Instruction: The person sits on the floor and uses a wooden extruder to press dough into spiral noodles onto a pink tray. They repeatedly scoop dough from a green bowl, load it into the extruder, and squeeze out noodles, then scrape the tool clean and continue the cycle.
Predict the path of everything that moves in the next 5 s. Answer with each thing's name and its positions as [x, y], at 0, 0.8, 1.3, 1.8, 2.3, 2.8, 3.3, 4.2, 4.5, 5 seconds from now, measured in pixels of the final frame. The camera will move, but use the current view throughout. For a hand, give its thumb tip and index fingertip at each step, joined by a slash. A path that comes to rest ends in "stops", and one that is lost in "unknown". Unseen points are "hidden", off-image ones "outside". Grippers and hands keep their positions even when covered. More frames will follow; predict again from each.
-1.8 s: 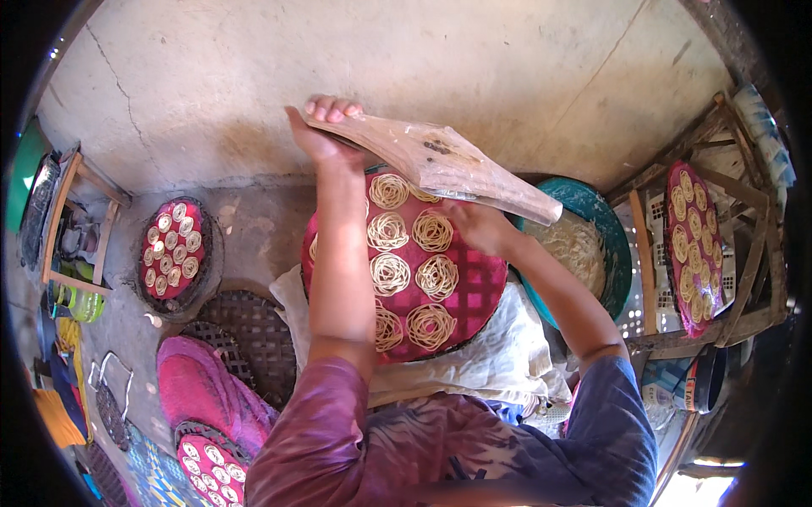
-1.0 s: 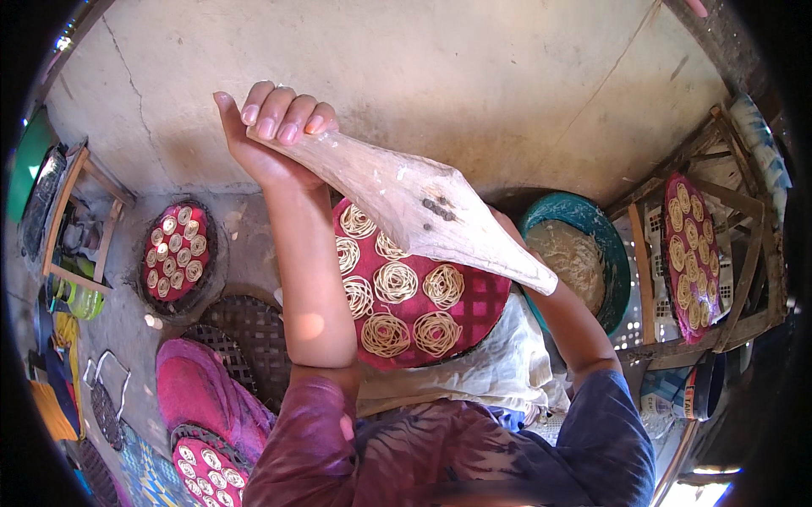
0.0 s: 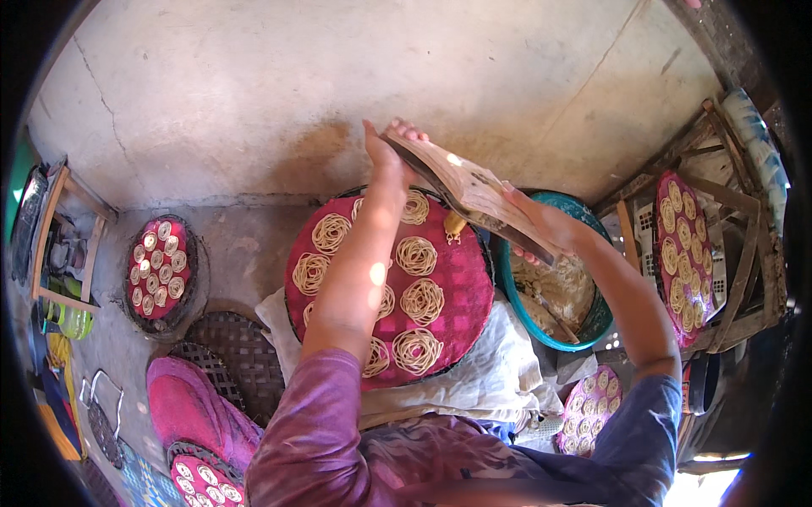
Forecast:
wooden extruder plunger with crossbar handle: [475, 188] [492, 202] [475, 185] [491, 217] [502, 237] [511, 250] [490, 242] [441, 418] [466, 421] [634, 346]
brass extruder barrel with dark crossbar handle: [462, 213] [479, 225] [470, 217] [470, 239] [489, 268] [496, 277] [483, 276] [486, 376] [485, 427] [384, 317]
left hand: [359, 118]/[391, 122] [381, 118]/[400, 133] [353, 120]/[365, 132] [359, 121]/[389, 138] [381, 145]/[405, 159] [401, 150]/[416, 172] [386, 161]/[390, 182] [492, 407]/[503, 382] [499, 416]/[505, 387] [413, 325]/[412, 308]
right hand: [506, 187]/[505, 238] [541, 191]/[515, 244] [492, 216]/[469, 234] [533, 229]/[513, 264] [541, 252]/[548, 304] [560, 265]/[542, 298] [539, 244]/[493, 268] [520, 401]/[498, 343] [518, 381]/[483, 307] [686, 251]/[689, 208]

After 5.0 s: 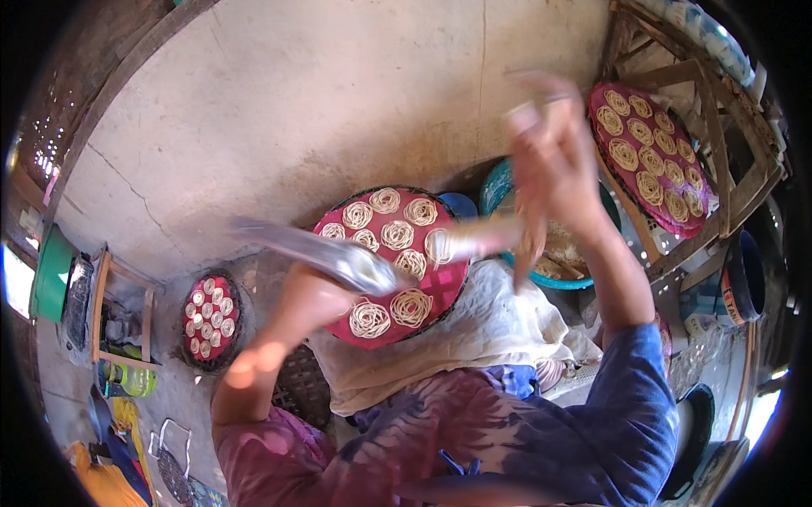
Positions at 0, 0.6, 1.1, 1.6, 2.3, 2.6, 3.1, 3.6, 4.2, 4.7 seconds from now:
wooden extruder plunger with crossbar handle: [530, 215] [279, 188] [283, 181] [278, 203] [393, 158] [421, 155] [425, 160] [417, 152] [420, 146] [416, 152]
brass extruder barrel with dark crossbar handle: [355, 269] [253, 167] [355, 213] [361, 223] [485, 145] [518, 160] [507, 131] [503, 119] [507, 130] [497, 120]
dough spatula: [565, 266] [545, 254] [549, 252] [550, 268] [578, 188] [580, 193] [603, 169] [614, 167] [609, 166] [562, 186]
left hand: [378, 271]/[376, 260] [285, 163]/[264, 146] [344, 191]/[333, 185] [358, 220]/[344, 192] [496, 149]/[494, 142] [527, 174]/[524, 160] [527, 142]/[520, 135] [528, 134]/[516, 121] [529, 146]/[524, 135] [513, 127]/[513, 119]
right hand: [515, 115]/[514, 86] [551, 263]/[556, 256] [565, 259]/[565, 256] [554, 268]/[557, 269] [613, 205]/[607, 200] [602, 213]/[595, 190] [635, 210]/[635, 187] [634, 210]/[631, 184] [631, 212]/[632, 185] [566, 220]/[560, 202]

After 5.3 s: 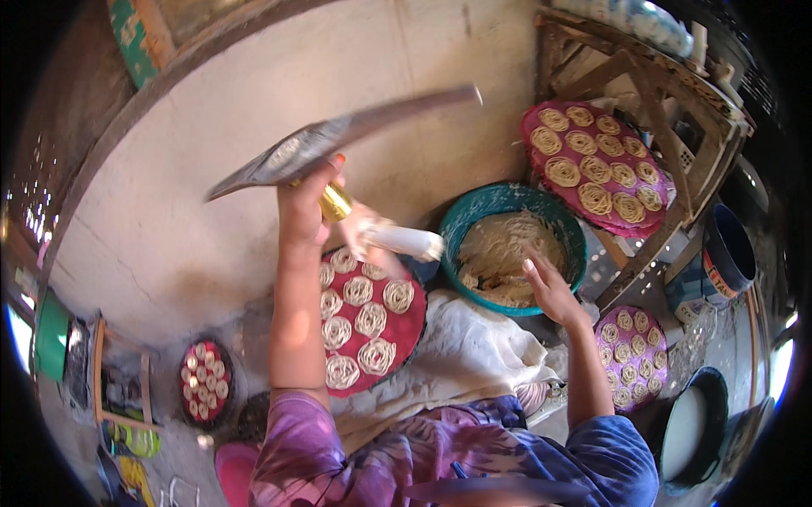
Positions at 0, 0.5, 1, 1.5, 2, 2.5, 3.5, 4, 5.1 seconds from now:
wooden extruder plunger with crossbar handle: [364, 232] [478, 300] [396, 353] [449, 277] [527, 189] [539, 190] [496, 241] [475, 264] [265, 302]
brass extruder barrel with dark crossbar handle: [298, 155] [332, 320] [390, 396] [417, 326] [486, 195] [495, 209] [445, 290] [422, 325] [280, 335]
round pink mat: [237, 472] [237, 472] [237, 472] [237, 472] [238, 486] [189, 401] [343, 315] [358, 327] [358, 327]
left hand: [337, 167]/[332, 161] [361, 316]/[353, 292] [417, 400]/[419, 364] [267, 417]/[253, 412] [268, 468]/[268, 471] [174, 379]/[177, 385] [404, 343]/[404, 337] [266, 278]/[306, 222] [197, 317]/[201, 300]
right hand: [522, 269]/[525, 247] [486, 295]/[451, 290] [420, 416]/[396, 328] [472, 333]/[436, 351] [544, 260]/[475, 268] [575, 274]/[489, 258] unknown

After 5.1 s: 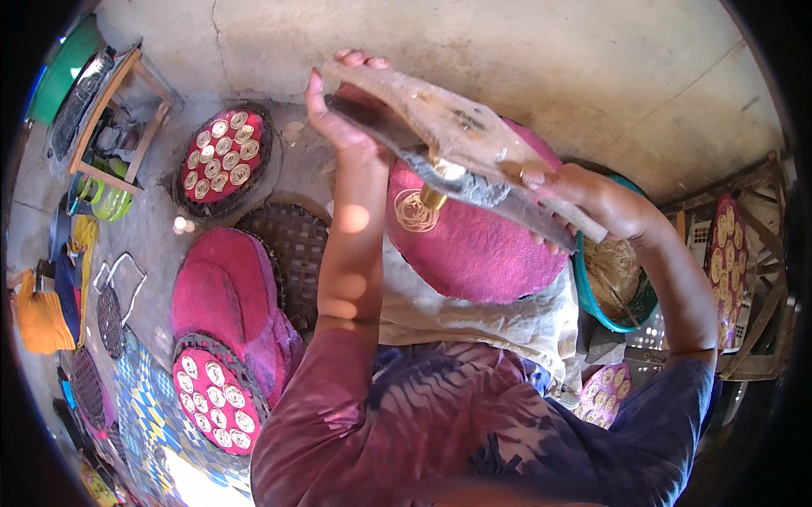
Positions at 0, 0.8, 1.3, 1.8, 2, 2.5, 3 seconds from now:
wooden extruder plunger with crossbar handle: [463, 129] [455, 147] [422, 130] [448, 149] [444, 154] [474, 114] [452, 94]
brass extruder barrel with dark crossbar handle: [450, 184] [456, 195] [443, 184] [410, 185] [403, 183] [442, 162] [438, 128]
left hand: [305, 76]/[334, 58] [330, 80]/[340, 77] [280, 84]/[279, 77] [250, 68]/[260, 68] [244, 70]/[256, 71] [264, 34]/[340, 15] [315, 42]/[347, 37]
right hand: [524, 177]/[508, 212] [523, 138]/[461, 182] [445, 183]/[432, 174] [461, 195]/[448, 175] [451, 197]/[445, 170] [559, 147]/[497, 188] [501, 112]/[495, 154]

